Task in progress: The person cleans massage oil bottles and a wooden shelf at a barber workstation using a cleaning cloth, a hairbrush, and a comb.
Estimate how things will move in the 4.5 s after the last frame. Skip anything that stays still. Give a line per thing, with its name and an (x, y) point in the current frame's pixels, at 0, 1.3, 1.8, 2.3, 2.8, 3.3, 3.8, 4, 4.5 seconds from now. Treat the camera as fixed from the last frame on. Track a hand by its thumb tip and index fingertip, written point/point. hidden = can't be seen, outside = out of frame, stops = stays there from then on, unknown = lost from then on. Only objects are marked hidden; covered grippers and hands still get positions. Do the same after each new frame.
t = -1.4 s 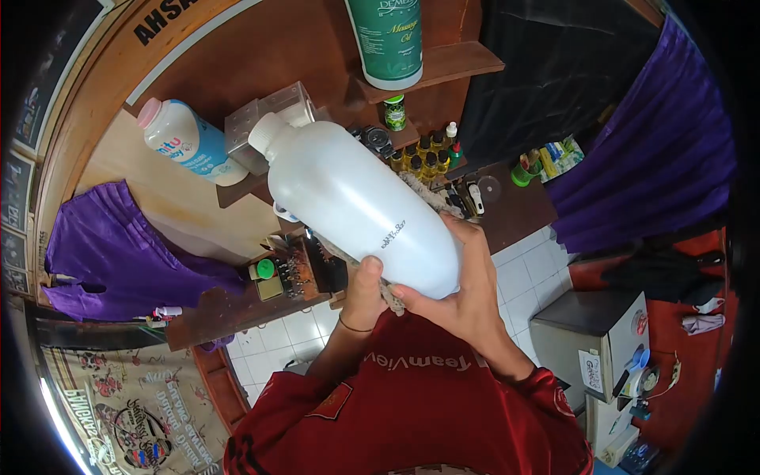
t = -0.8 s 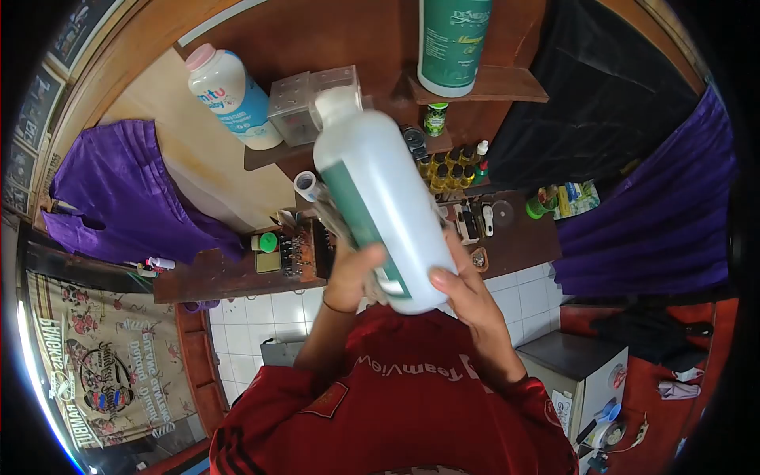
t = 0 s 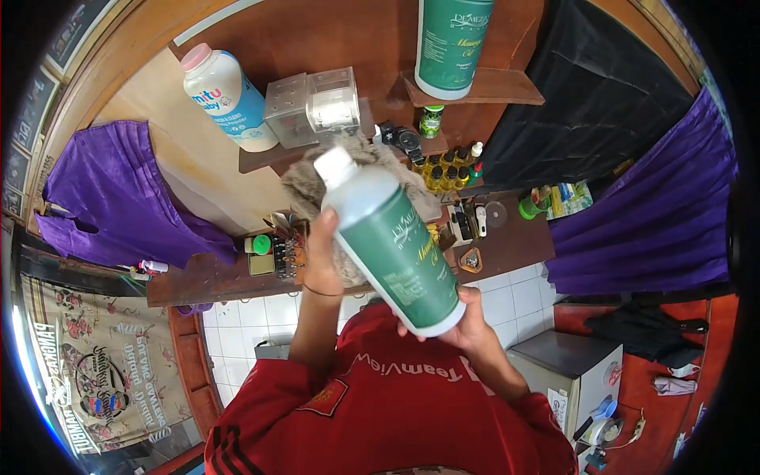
white massage oil bottle with green label: (392, 246) (427, 199) (426, 212) (431, 211) (424, 208) (430, 214) (467, 228) (488, 255) (492, 255)
gray-beige cleaning cloth: (321, 190) (381, 231) (367, 207) (377, 213) (362, 190) (375, 199) (422, 236) (450, 269) (427, 264)
left hand: (327, 210)/(369, 179) (433, 245)/(422, 198) (422, 207)/(417, 183) (426, 212)/(419, 192) (408, 178)/(409, 171) (422, 193)/(423, 181) (456, 287)/(432, 203) (478, 311)/(458, 227) (460, 306)/(463, 252)
right hand: (463, 282)/(403, 272) (451, 288)/(460, 229) (439, 305)/(462, 241) (432, 308)/(472, 237) (424, 308)/(470, 237) (436, 307)/(480, 243) (498, 268)/(512, 232) (482, 261)/(516, 217) (528, 247)/(530, 197)

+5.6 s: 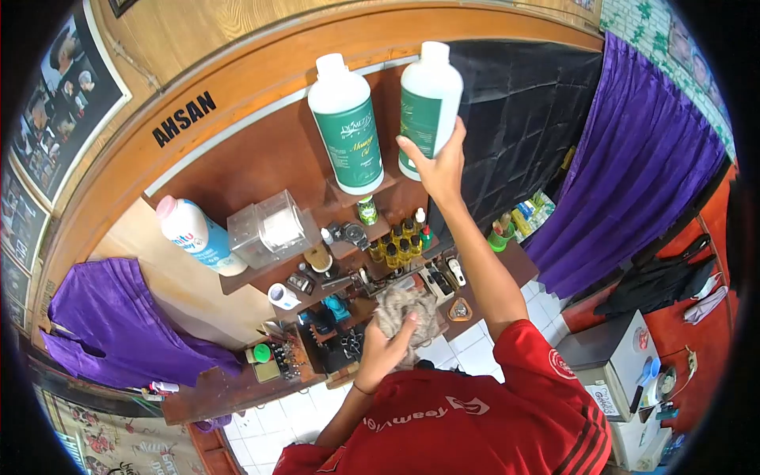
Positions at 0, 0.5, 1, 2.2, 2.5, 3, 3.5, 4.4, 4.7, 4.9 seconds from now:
white massage oil bottle with green label: (429, 113) (419, 104) (402, 104) (406, 109) (407, 106) (414, 112) stops
gray-beige cleaning cloth: (406, 318) (378, 309) (355, 200) (356, 248) (372, 262) (369, 266) (400, 288) (328, 346) (317, 370) (304, 374)
left hand: (413, 315)/(411, 306) (382, 302)/(377, 292) (374, 195)/(319, 173) (358, 235)/(339, 222) (376, 255)/(358, 237) (347, 256)/(354, 245) (416, 311)/(407, 298) (310, 355)/(318, 342) (286, 381)/(294, 363) (278, 382)/(285, 365)
right hand: (402, 141)/(452, 115) (412, 140)/(456, 108) (387, 147)/(432, 105) (415, 174)/(443, 147) (401, 155)/(439, 118) (421, 195)/(441, 164) (415, 283)/(403, 281) (323, 310)/(318, 280) (283, 264)/(292, 211) (268, 258)/(278, 202)

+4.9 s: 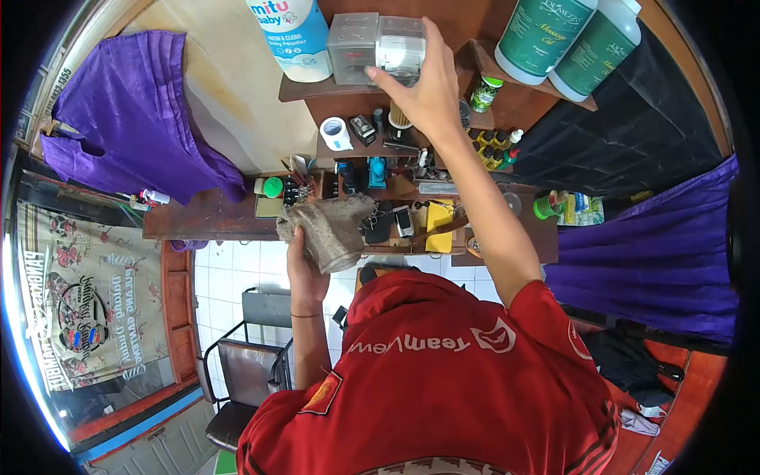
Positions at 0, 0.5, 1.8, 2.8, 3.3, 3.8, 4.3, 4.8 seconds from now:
gray-beige cleaning cloth: (329, 230) (348, 236) (439, 242) (398, 258) (438, 227) (425, 226) (400, 184) (338, 179)
clear plastic box with white roll: (400, 50) (405, 48) (462, 259) (440, 219) (442, 215) (437, 214) stops
left hand: (296, 228)/(310, 210) (320, 228)/(336, 216) (436, 230)/(429, 234) (381, 276)/(384, 255) (435, 228)/(428, 226) (422, 228)/(418, 227) (393, 183)/(398, 181) (331, 177)/(339, 170)
right hand: (373, 74)/(427, 21) (386, 70)/(429, 24) (453, 266)/(476, 261) (431, 225)/(451, 229) (435, 223)/(458, 221) (433, 227)/(455, 221) (458, 191)/(468, 179) (321, 64)/(358, 6)

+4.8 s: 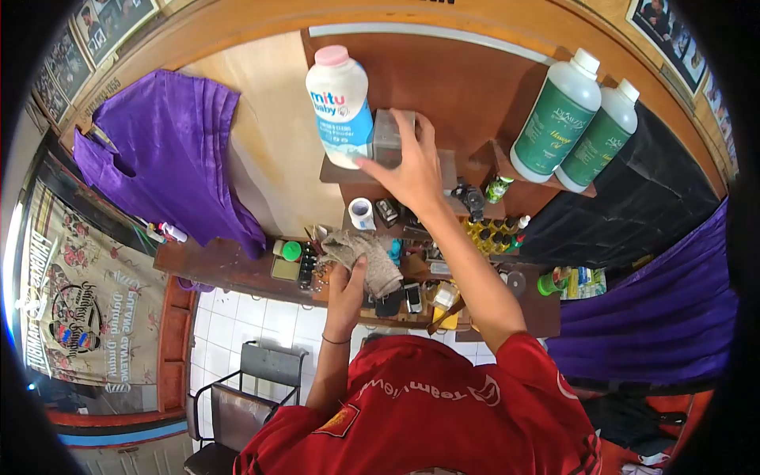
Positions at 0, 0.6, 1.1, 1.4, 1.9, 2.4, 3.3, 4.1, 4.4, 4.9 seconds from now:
gray-beige cleaning cloth: (366, 260) (410, 294) (439, 313) (390, 316) (399, 288) stops
empty clear plastic box: (393, 138) (487, 249) (468, 333) (462, 325) (456, 321) (468, 317) (468, 306) hidden hidden hidden
baby powder bottle with pink cap: (340, 108) (340, 108) (340, 108) (340, 108) (340, 108) (340, 108) (340, 108) (340, 108) (339, 103) (265, 238)
left hand: (362, 259)/(368, 253) (423, 292)/(425, 290) (450, 311)/(447, 311) (397, 314)/(396, 312) (395, 292)/(390, 297) (397, 326)/(392, 324) (426, 318)/(419, 312) (413, 209)/(381, 188) (381, 126)/(313, 101) (305, 247)/(259, 230)
right hand: (366, 159)/(402, 109) (495, 277)/(537, 240) (469, 332)/(482, 337) (460, 321)/(472, 331) (456, 316)/(471, 324) (465, 320)/(485, 318) (468, 310)/(486, 317) (485, 258)/(490, 247) (466, 281)/(470, 269) (449, 307)/(452, 296)

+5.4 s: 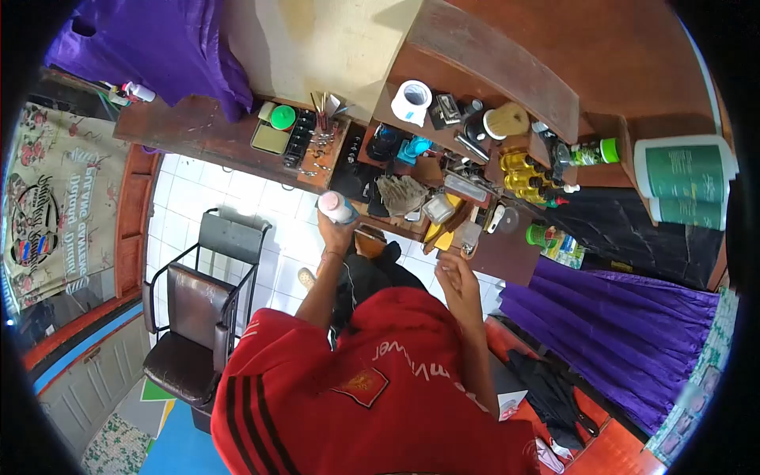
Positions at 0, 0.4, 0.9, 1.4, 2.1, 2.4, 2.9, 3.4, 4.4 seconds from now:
baby powder bottle with pink cap: (337, 209) (345, 188) stops
long wooden hairbrush: (449, 226) (449, 226) (449, 226) (449, 226) (455, 221) (463, 223) (506, 238) (559, 140) (430, 72)
left hand: (358, 218)/(330, 202) (363, 191)/(329, 182) (366, 190)/(333, 186) (398, 231)/(392, 227) (434, 242)/(429, 237) (449, 260)/(443, 250) (483, 237)/(476, 216) (491, 209)/(489, 185) (400, 113)/(395, 82)
right hand: (438, 271)/(443, 257) (447, 296)/(451, 288) (445, 298)/(450, 290) (438, 259)/(437, 251) (424, 239)/(432, 233) (447, 237)/(451, 234) (514, 279)/(509, 265) (558, 240)/(576, 199) (462, 212)/(485, 142)

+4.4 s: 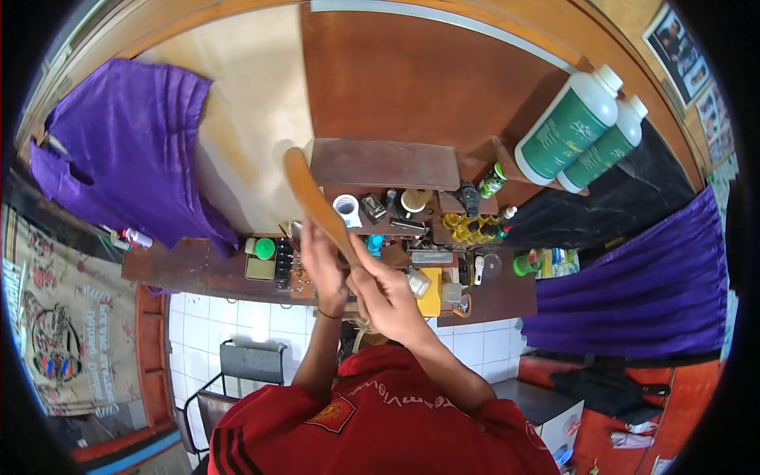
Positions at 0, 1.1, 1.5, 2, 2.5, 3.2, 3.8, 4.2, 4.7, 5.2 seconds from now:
long wooden hairbrush: (318, 204) (432, 126) (383, 98) (359, 87) (387, 145) (452, 72) (431, 135) (462, 132) (445, 168) (454, 191)
left hand: (319, 231)/(313, 211) (314, 186)/(294, 169) (332, 198)/(294, 172) (340, 207)/(298, 174) (346, 206)/(299, 173) (351, 190)/(345, 170) (353, 190)/(345, 171) (353, 191)/(345, 171) (350, 189)/(343, 170) (333, 185)/(316, 165)
right hand: (363, 278)/(358, 233) (476, 219)/(477, 191) (454, 153)/(453, 132) (428, 127)/(424, 109) (452, 163)/(451, 149) (506, 152)/(508, 136) (468, 211)/(465, 199) (483, 202)/(484, 191) (491, 217)/(493, 207) (473, 266)/(478, 234)

